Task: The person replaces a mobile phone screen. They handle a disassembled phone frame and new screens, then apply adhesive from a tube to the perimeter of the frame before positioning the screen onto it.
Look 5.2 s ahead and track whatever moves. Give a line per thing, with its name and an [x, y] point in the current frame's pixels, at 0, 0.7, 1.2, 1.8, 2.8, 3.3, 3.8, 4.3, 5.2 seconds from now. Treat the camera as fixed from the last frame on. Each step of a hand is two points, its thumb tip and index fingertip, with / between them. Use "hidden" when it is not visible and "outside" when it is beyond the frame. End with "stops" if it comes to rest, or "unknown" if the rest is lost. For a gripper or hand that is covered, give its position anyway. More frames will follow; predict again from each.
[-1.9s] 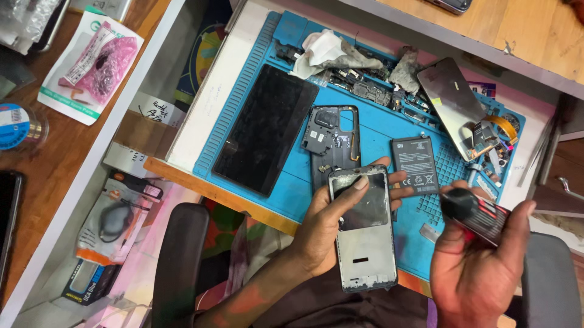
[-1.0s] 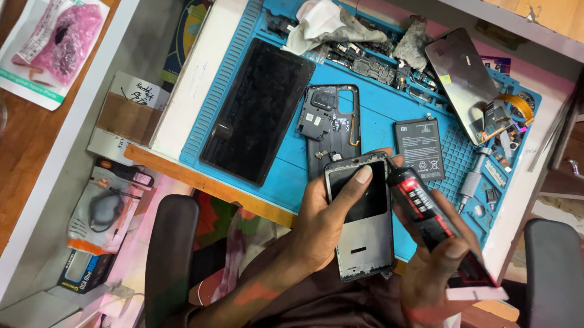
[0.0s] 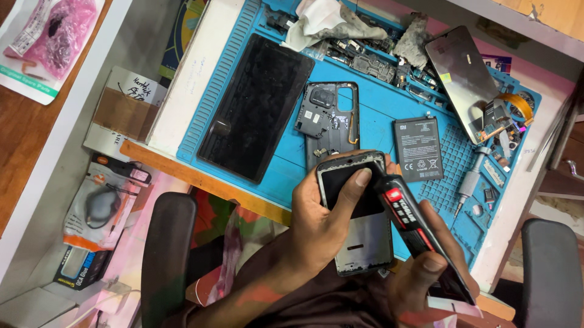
left hand: [364, 176]/[377, 160] [356, 168]/[374, 156] [357, 172]/[374, 156] [357, 173]/[372, 155] [357, 174]/[374, 158] stops
right hand: [434, 254]/[435, 209] [426, 244]/[423, 200] [423, 246]/[424, 201] [428, 246]/[429, 204] [433, 247]/[433, 202] [435, 246]/[434, 200] [432, 244]/[436, 202] stops

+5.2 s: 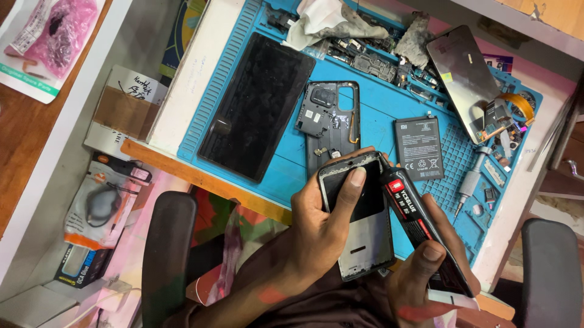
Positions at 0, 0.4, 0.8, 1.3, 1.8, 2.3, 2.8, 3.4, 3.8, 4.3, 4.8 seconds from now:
disassembled phone frame: [359, 217] [358, 217] [358, 217] [358, 217] [361, 216] [426, 207] [401, 204] [395, 198] stops
black and red adhesive tube: [422, 230] [423, 231] [421, 233] [423, 234] [461, 254] [551, 194] [472, 240] [411, 241] stops
left hand: [358, 176]/[371, 161] [359, 174]/[369, 159] [359, 176]/[370, 159] [358, 176]/[369, 159] [354, 167]/[371, 152] [378, 196]/[363, 188] [371, 203]/[372, 177] [367, 205]/[370, 167] stops
right hand: [431, 245]/[438, 204] [432, 246]/[438, 208] [431, 250]/[437, 210] [432, 251]/[437, 212] [498, 295]/[464, 224] outside/[558, 188] [500, 276]/[475, 218] [434, 254]/[412, 214] [425, 249]/[408, 215] [425, 248]/[410, 214] [426, 249]/[413, 212]

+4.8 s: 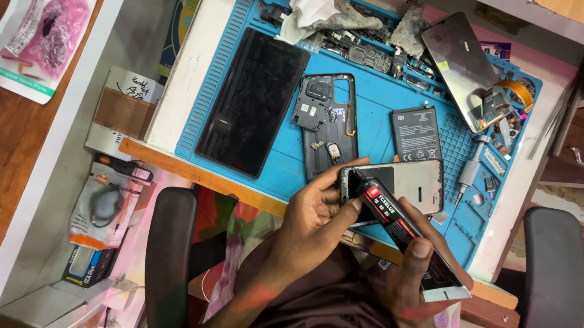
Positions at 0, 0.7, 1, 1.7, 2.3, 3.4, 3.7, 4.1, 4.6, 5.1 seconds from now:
right hand: [422, 241]/[411, 206] [419, 238]/[408, 204] [419, 239]/[409, 204] [417, 237]/[407, 205] [428, 239]/[417, 206] [431, 240]/[419, 206] stops

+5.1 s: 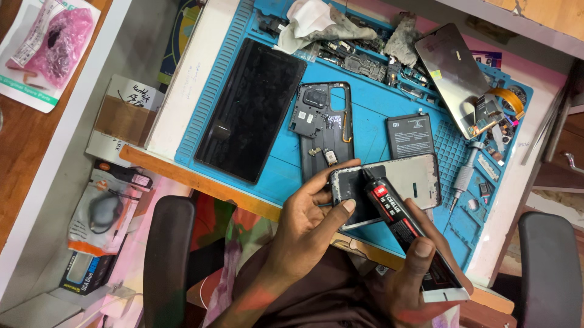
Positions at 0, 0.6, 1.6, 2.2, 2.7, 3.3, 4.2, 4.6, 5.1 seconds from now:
black and red adhesive tube: [412, 233] [411, 233] [414, 232] [416, 231] [423, 231] [423, 231] [425, 231] [427, 230] [431, 229]
right hand: [425, 238]/[418, 209] [426, 237]/[420, 207] [429, 238]/[424, 206] [429, 238]/[426, 206] [434, 238]/[430, 206] [434, 238]/[431, 204] [437, 238]/[433, 203] [438, 237]/[436, 202] [440, 233]/[440, 200]

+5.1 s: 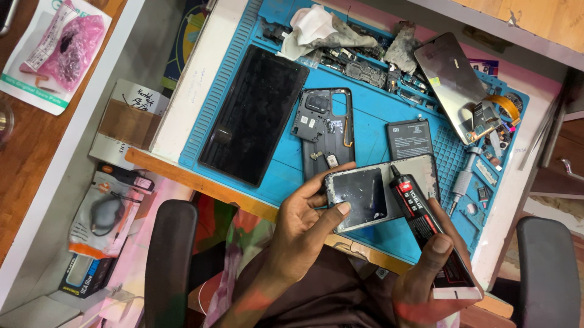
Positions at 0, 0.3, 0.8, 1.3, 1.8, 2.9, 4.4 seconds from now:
black and red adhesive tube: [431, 231] [431, 232] [434, 232] [433, 233] [439, 229] [445, 229] [448, 230]
right hand: [440, 236]/[439, 204] [442, 238]/[438, 207] [446, 236]/[440, 205] [447, 236]/[440, 206] [453, 234]/[446, 204] [459, 234]/[452, 206] [462, 232]/[456, 204]

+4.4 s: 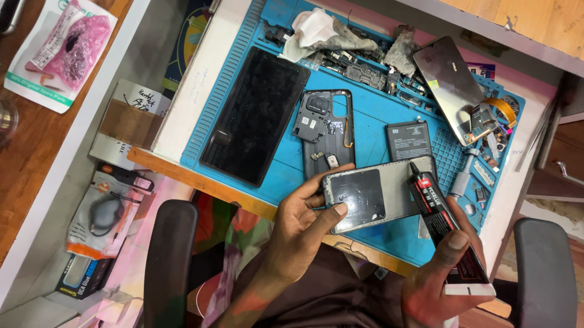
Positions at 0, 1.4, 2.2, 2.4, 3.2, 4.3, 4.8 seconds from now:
disassembled phone frame: [381, 194] [359, 200] stops
black and red adhesive tube: [446, 228] [464, 232] [443, 230] [439, 232] [440, 233] [448, 232] [450, 232]
left hand: [345, 207]/[350, 169] [332, 204]/[348, 167] stops
right hand: [461, 229]/[454, 202] [502, 251]/[471, 210] [453, 238]/[453, 208] [452, 240]/[452, 209] [454, 240]/[453, 212] [465, 239]/[458, 209] [463, 238]/[460, 207]

